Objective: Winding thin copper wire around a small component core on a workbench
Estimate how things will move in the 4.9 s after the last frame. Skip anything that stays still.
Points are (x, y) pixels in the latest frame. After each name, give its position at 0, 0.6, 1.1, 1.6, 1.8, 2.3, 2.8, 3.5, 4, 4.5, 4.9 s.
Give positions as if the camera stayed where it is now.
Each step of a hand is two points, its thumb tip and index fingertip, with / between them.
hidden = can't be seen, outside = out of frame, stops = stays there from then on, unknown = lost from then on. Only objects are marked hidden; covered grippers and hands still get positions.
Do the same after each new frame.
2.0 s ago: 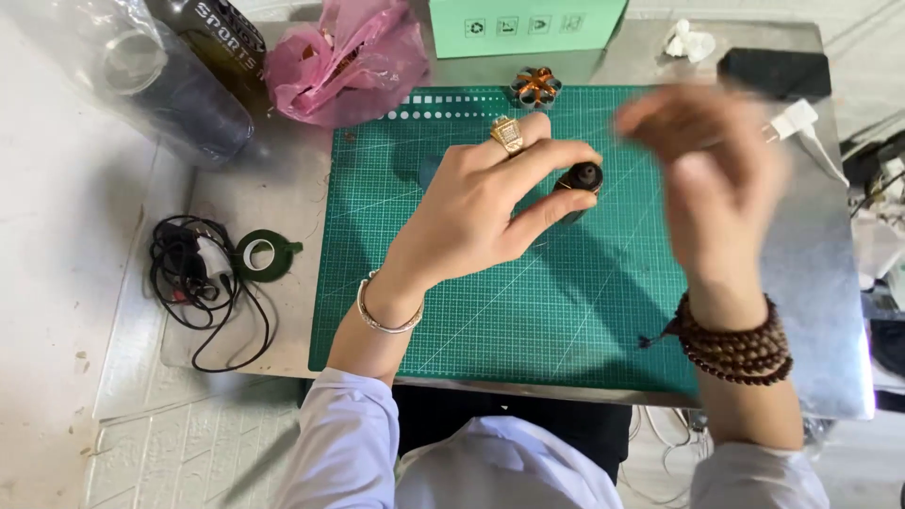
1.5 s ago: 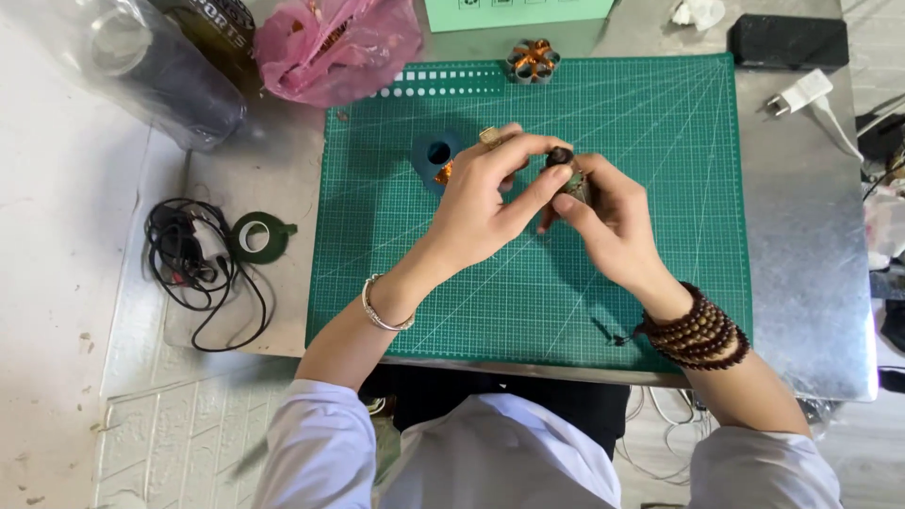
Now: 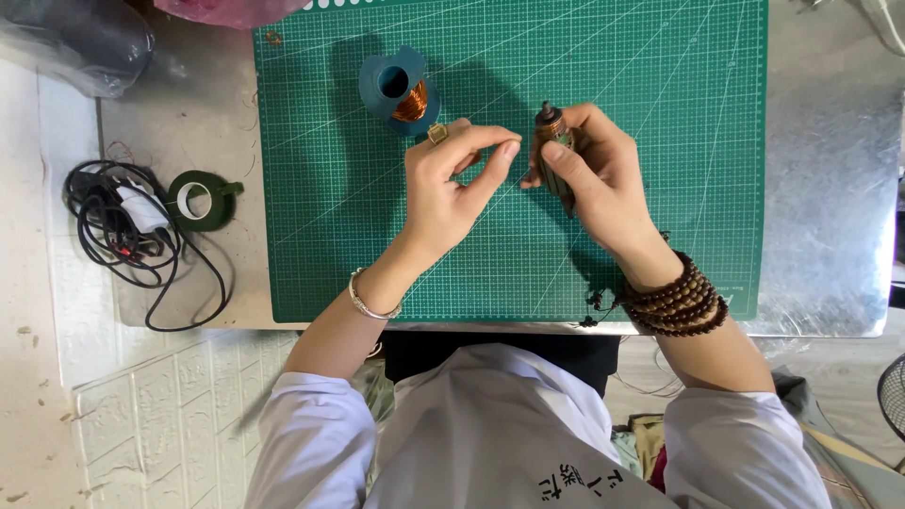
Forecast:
small motor armature with copper winding: (557, 153) (552, 169) (544, 168) (540, 173) (536, 176) (536, 177) (535, 179) (534, 183) (536, 185) stops
left hand: (516, 146)/(524, 138) (506, 155)/(513, 149) (499, 149)/(505, 154) (510, 164)/(513, 162) (510, 165)/(513, 163) (511, 164)/(511, 161) (506, 161)/(508, 162) (505, 165)/(506, 164) (504, 169)/(507, 171) (513, 173)/(513, 175) (516, 174)/(515, 173)
right hand: (546, 146)/(536, 137) (557, 133)/(538, 159) (550, 141)/(537, 161) (536, 152)/(532, 166) (531, 156)/(527, 168) (534, 154)/(526, 167) (523, 174)/(522, 172) (529, 171)/(508, 177) (535, 173)/(511, 184) (534, 172)/(516, 196) (535, 170)/(517, 199)

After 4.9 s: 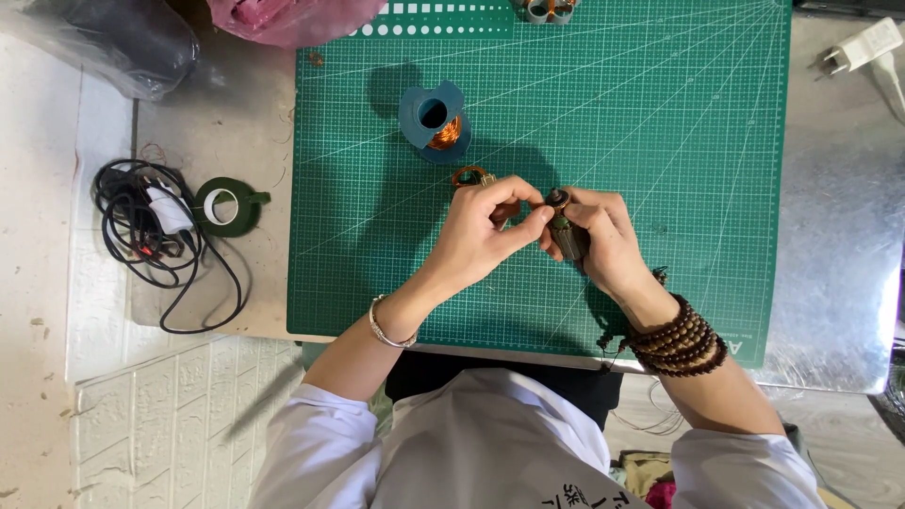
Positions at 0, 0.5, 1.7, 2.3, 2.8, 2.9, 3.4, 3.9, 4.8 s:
left hand: (547, 211)/(546, 210) (542, 206)/(540, 204) (535, 202)/(541, 201) (539, 207)/(545, 204) (545, 211)/(545, 197) (544, 209)/(545, 190) (556, 221)/(570, 195) (565, 221)/(576, 193) (548, 210)/(548, 204)
right hand: (564, 208)/(544, 234) (563, 205)/(535, 220) (557, 207)/(549, 202) (569, 208)/(558, 208) (574, 209)/(562, 194) (575, 208)/(563, 196) (580, 210)/(542, 206) (574, 205)/(538, 213) (584, 209)/(550, 215)

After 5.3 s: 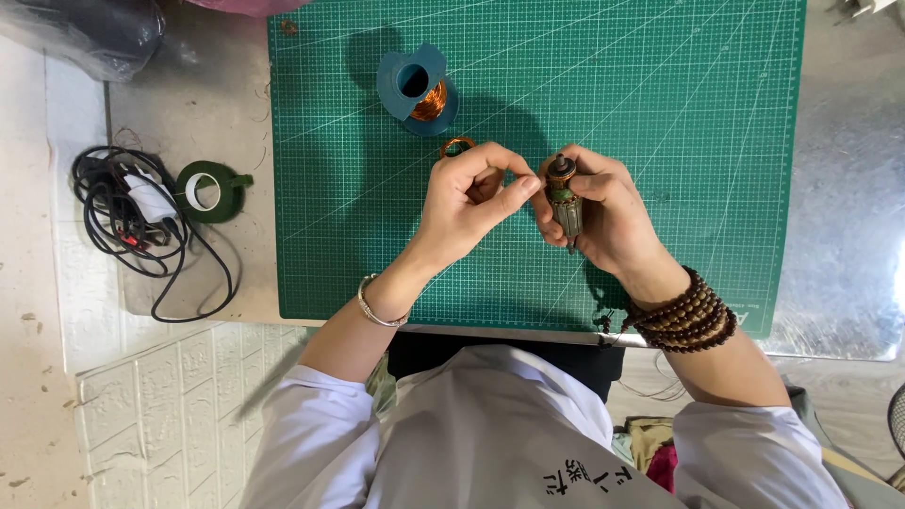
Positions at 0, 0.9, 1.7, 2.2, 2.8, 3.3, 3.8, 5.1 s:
right hand: (572, 191)/(539, 187) (560, 197)/(550, 186) (566, 194)/(549, 193) (562, 198)/(546, 195) (544, 192)/(545, 172) (543, 183)/(529, 167) (553, 185)/(532, 172) (568, 186)/(557, 173)

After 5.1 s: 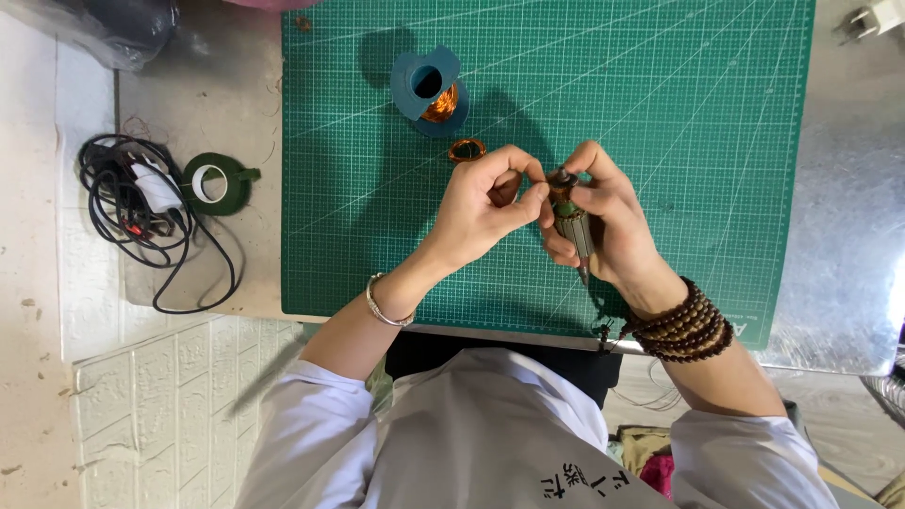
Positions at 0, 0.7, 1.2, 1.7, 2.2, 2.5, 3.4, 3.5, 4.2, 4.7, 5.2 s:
small motor armature with copper winding: (571, 221) (562, 206) (571, 214) (556, 206) (567, 200) (571, 200) (571, 214) stops
left hand: (543, 189)/(547, 181) (548, 188)/(547, 177) (555, 185)/(558, 165) (558, 185)/(565, 161) (554, 181)/(550, 160) (557, 182)/(549, 174) (551, 191)/(552, 186) (551, 192)/(552, 185) (546, 188)/(543, 182) (546, 187)/(543, 184) (551, 193)/(551, 189)
right hand: (579, 190)/(568, 177) (578, 164)/(541, 168) (567, 191)/(546, 145) (569, 187)/(541, 159) (568, 175)/(547, 191) (572, 172)/(553, 193) (569, 188)/(543, 199) (572, 184)/(543, 195) (540, 201)/(553, 188) (561, 183)/(542, 189) (567, 185)/(555, 195)

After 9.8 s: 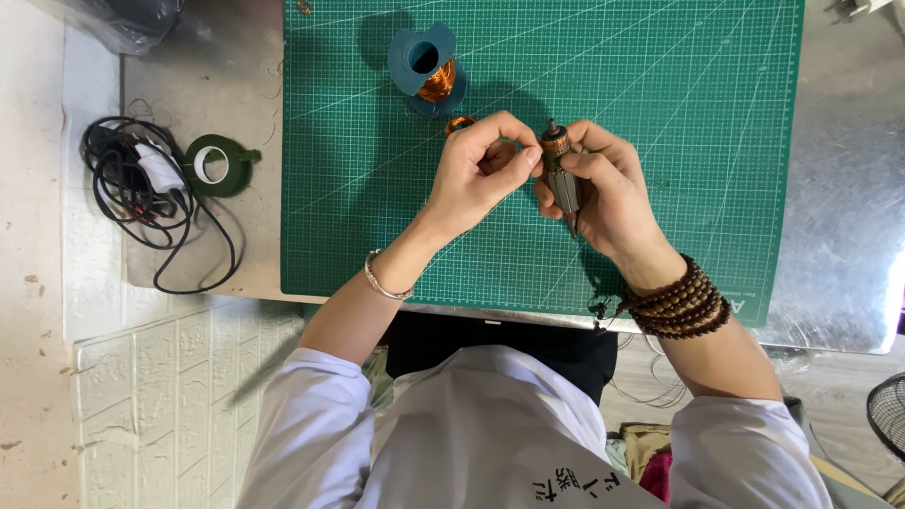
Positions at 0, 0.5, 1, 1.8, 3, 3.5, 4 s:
right hand: (562, 160)/(544, 157) (569, 159)/(554, 159) stops

